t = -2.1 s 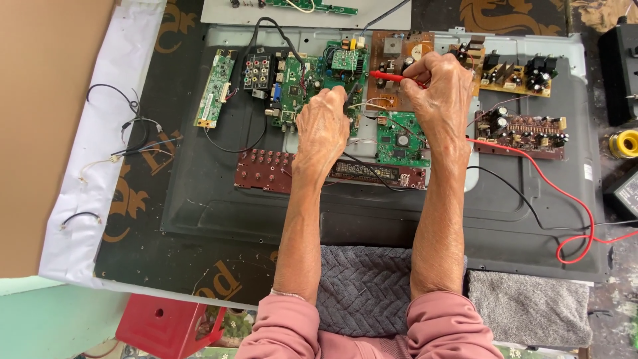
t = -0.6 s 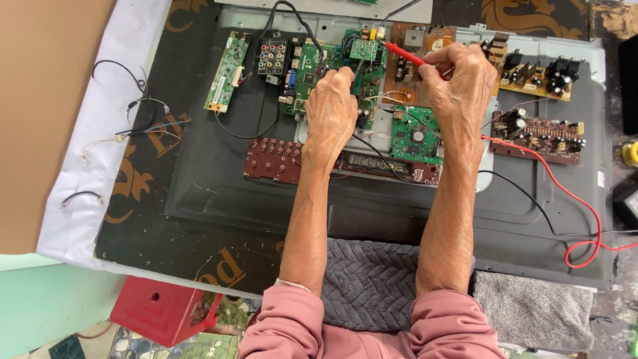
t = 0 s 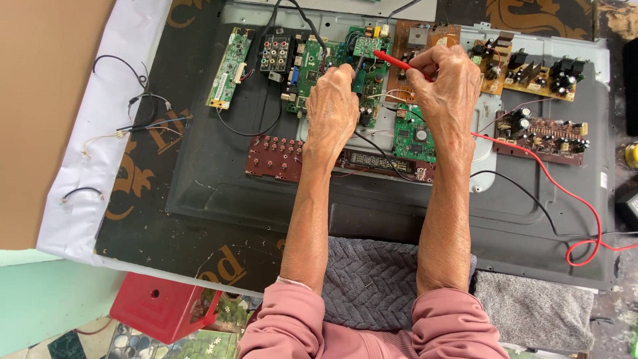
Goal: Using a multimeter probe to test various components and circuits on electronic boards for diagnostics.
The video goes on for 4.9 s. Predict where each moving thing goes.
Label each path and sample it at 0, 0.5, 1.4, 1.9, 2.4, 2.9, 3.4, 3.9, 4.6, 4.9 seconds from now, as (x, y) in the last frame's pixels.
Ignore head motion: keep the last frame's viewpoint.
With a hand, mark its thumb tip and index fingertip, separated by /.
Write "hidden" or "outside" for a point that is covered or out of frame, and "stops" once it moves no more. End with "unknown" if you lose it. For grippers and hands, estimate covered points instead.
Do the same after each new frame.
red multimeter probe: (400, 64) (399, 63) (397, 78) (401, 79) (399, 88) (401, 91) (400, 91) (405, 85) (402, 86) (404, 90)
black multimeter probe: (357, 70) (355, 69) (350, 83) (350, 84) (353, 87) (352, 97) stops
left hand: (345, 94)/(350, 76) (343, 94)/(348, 76) (332, 104)/(341, 89) (335, 103)/(342, 87) (333, 106)/(343, 91) (327, 111)/(344, 97) (325, 115)/(338, 114) (327, 111)/(342, 104) (334, 110)/(340, 110) (331, 114)/(341, 109)
right hand: (414, 74)/(410, 69) (416, 73)/(411, 68) (416, 84)/(411, 79) (420, 85)/(417, 80) (420, 92)/(413, 90) (420, 97)/(416, 92) (418, 94)/(413, 93) (428, 93)/(418, 89) (421, 90)/(416, 87) (424, 95)/(419, 91)

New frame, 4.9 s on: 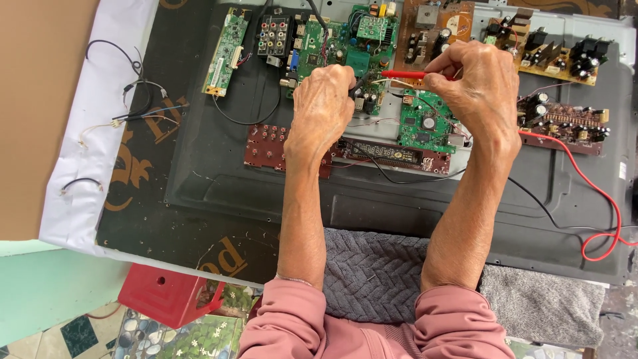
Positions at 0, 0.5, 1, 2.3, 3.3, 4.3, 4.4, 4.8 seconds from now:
red multimeter probe: (411, 75) (409, 76) (408, 81) (408, 70) (390, 77) stops
black multimeter probe: (358, 85) (358, 86) (356, 92) (342, 85) (337, 89) (330, 92) (330, 93) (340, 89)
left hand: (332, 100)/(343, 96) (329, 102)/(340, 100) (326, 103)/(338, 104) (321, 101)/(338, 79) (313, 103)/(330, 85) (309, 102)/(323, 88) (309, 103)/(321, 88) (315, 105)/(333, 91)
right hand: (433, 80)/(427, 75) (434, 81)/(425, 77) (434, 81)/(425, 78) (436, 77)/(425, 72) (413, 78)/(405, 74) (413, 82)/(407, 77) (414, 82)/(407, 77) (419, 80)/(411, 78)

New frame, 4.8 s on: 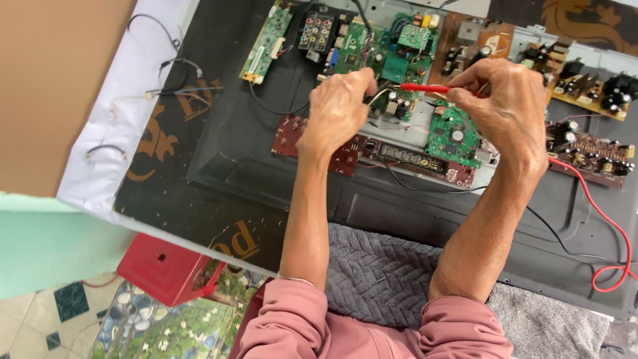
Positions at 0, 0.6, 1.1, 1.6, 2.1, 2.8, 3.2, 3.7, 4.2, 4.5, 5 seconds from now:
red multimeter probe: (431, 89) (428, 93) (420, 93) (408, 84) (391, 82) (391, 81) (429, 42) (469, 10) (461, 4) (434, 25) outside
black multimeter probe: (377, 91) (351, 108) (333, 113) (330, 112) (332, 105) (331, 103) (380, 85) (527, 20) (555, 2) (549, 9) outside
left hand: (350, 103)/(370, 92) (340, 127)/(346, 106) (324, 136)/(329, 117) (322, 134)/(326, 118) (325, 129)/(328, 112) (328, 125)/(329, 108) (364, 104)/(371, 70) (493, 50)/outside (499, 47)/(496, 27) (487, 38)/(488, 34) (563, 78)/(539, 4)
right hand: (458, 92)/(450, 89) (457, 97)/(448, 90) (443, 93)/(438, 86) (427, 87)/(426, 80) (406, 85)/(404, 78) (405, 83)/(406, 77) (459, 55)/(449, 54) (497, 54)/(493, 49) (510, 61)/(500, 55) (497, 92)/(457, 60) outside

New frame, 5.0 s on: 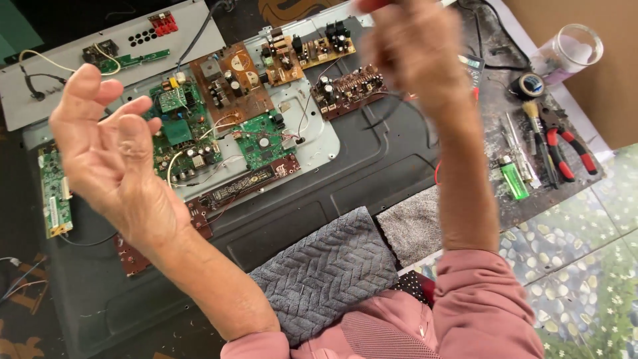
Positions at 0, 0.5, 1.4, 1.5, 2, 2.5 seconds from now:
red multimeter probe: (373, 5) (484, 26) (452, 48) (451, 46) stops
black multimeter probe: (385, 44) (518, 24) (479, 36) (478, 36) (473, 34) (473, 34)
left hand: (132, 118)/(91, 79) (132, 135)/(109, 103) (141, 129)/(121, 106) (140, 130)/(118, 106) (148, 131)/(124, 107) (139, 131)/(125, 109)
right hand: (375, 0)/(357, 15) (490, 48)/(487, 50) (443, 72)/(459, 49) (466, 59)/(464, 52) (474, 64)/(474, 58) (483, 56)/(481, 50)

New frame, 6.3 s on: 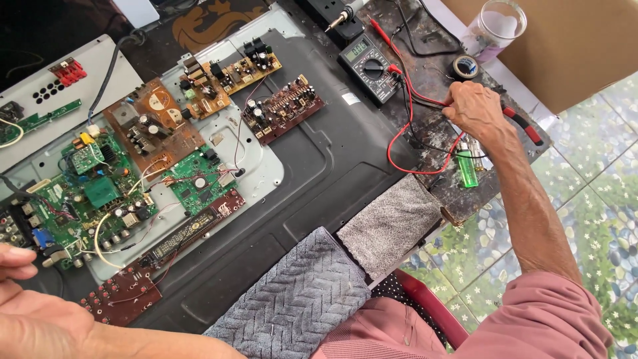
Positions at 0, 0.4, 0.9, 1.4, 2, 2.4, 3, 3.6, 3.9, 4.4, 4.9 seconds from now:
red multimeter probe: (383, 34) (377, 30) (372, 19) (369, 16) (369, 16) (369, 16) (369, 16) (369, 16) (369, 16) (363, 13) (360, 10)
white-handled soldering iron: (342, 18) (342, 18) (342, 18) (342, 18) (342, 18) (345, 9) outside outside outside stops
left hand: outside/(17, 258) outside/(20, 253) outside/(9, 254) outside/(6, 255) outside outside outside outside outside outside outside
right hand: (452, 110)/(450, 106) (447, 103)/(448, 102) (428, 82)/(428, 80) (426, 88)/(425, 84) (387, 31)/(383, 34) (362, 7)/outside outside outside outside (366, 9)/(372, 18) (360, 15)/(368, 13)

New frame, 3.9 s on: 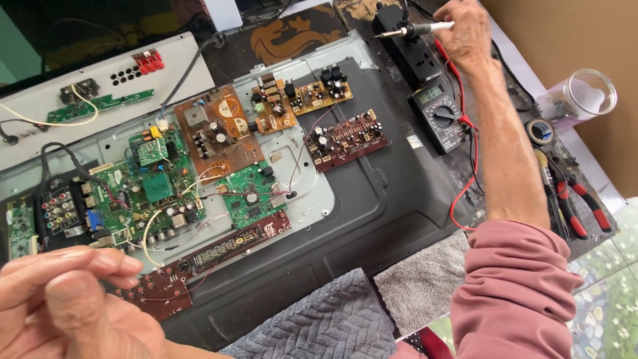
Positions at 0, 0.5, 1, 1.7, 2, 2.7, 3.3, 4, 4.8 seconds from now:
red multimeter probe: (442, 50) (444, 53) (442, 50) (449, 50) (446, 66) (454, 82) (454, 82) (450, 81) hidden
black multimeter probe: hidden hidden hidden hidden hidden (459, 67) (472, 72) (453, 65) hidden
left hand: (74, 275)/(87, 260) (73, 276)/(88, 252) (83, 275)/(94, 258) (89, 272)/(101, 256) (92, 268)/(107, 249) (101, 263)/(111, 246) (107, 261)/(120, 243) (115, 257)/(120, 241) (117, 249)/(127, 237)
right hand: (439, 26)/(437, 20) (454, 53)/(458, 64) (445, 57)/(454, 57) (454, 65)/(457, 61) (451, 73)/(450, 72) (472, 83)/(467, 59) (463, 72)/(469, 81) (455, 88)/(459, 84) unknown

